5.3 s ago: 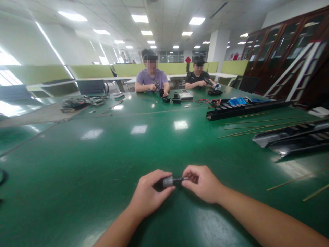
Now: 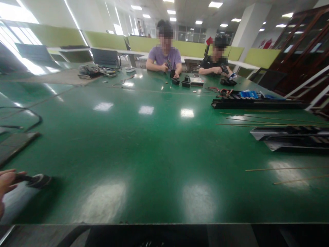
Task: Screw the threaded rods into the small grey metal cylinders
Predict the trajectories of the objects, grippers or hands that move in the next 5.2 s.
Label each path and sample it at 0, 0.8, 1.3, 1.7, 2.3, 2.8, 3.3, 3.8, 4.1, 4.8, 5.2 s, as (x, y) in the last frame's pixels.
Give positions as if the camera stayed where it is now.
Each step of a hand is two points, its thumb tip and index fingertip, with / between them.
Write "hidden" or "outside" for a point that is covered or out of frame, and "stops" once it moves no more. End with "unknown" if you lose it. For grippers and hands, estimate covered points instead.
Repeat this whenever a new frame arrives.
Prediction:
grey metal cylinder with threaded rod: hidden hidden hidden (165, 133) (171, 141) stops

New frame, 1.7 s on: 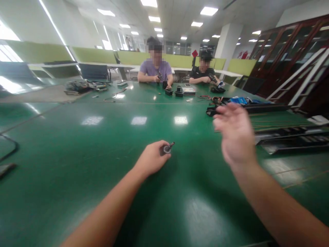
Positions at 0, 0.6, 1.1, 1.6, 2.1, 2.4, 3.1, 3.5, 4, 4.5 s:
grey metal cylinder with threaded rod: (167, 148) (174, 156) (175, 156) (175, 157) (175, 156) (174, 156) stops
left hand: (170, 155)/(171, 150) (175, 160)/(177, 150) (175, 160)/(177, 154) (175, 161)/(176, 154) (176, 159)/(176, 154) (176, 159)/(176, 153) (175, 159)/(175, 153) stops

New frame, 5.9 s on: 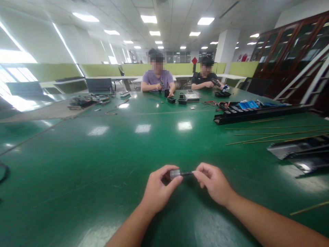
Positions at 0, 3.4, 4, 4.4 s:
right hand: (194, 172)/(198, 179) outside/(176, 241) outside/(177, 241) (188, 207)/(181, 196)

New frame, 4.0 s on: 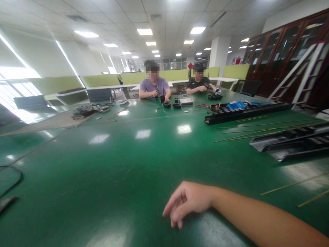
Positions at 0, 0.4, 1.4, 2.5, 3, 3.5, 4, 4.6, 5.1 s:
grey metal cylinder with threaded rod: hidden (117, 184) (173, 177) stops
right hand: (175, 226)/(164, 219) (173, 192)/(169, 186) (182, 180)/(177, 177) (179, 181)/(176, 178) stops

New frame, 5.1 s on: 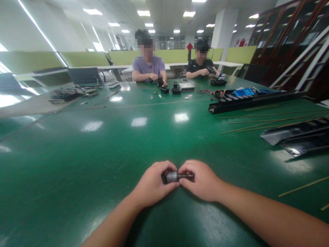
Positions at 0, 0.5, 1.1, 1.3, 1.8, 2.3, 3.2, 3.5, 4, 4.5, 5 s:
grey metal cylinder with threaded rod: (175, 177) (175, 177) (175, 177) (175, 176) (174, 174) (173, 172) (172, 173) (171, 173) (169, 173) (169, 173) (168, 167)
left hand: (177, 184)/(177, 174) (177, 184)/(177, 175) (177, 184)/(177, 175) (178, 184)/(177, 175) (179, 180)/(177, 175) (177, 176)/(177, 170) (174, 178)/(172, 171) (172, 178)/(171, 170) (173, 178)/(170, 171) (173, 178)/(170, 171) (172, 173)/(169, 164)
right hand: (182, 181)/(180, 178) (183, 181)/(180, 178) (182, 181)/(180, 178) (182, 181)/(180, 178) (181, 178)/(179, 177) (182, 176)/(180, 176) (182, 178)/(181, 176) (181, 178)/(181, 177) (181, 171)/(184, 178) (181, 168)/(188, 181) (181, 171)/(181, 173)

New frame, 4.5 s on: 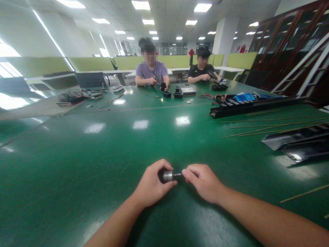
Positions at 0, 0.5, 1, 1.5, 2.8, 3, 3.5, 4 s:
grey metal cylinder with threaded rod: (171, 176) (170, 170) stops
left hand: (175, 181)/(172, 173) (174, 175)/(171, 166) stops
right hand: (183, 171)/(189, 184) (183, 174)/(182, 176) (183, 175)/(182, 174) (183, 174)/(182, 174) (183, 176)/(182, 177) stops

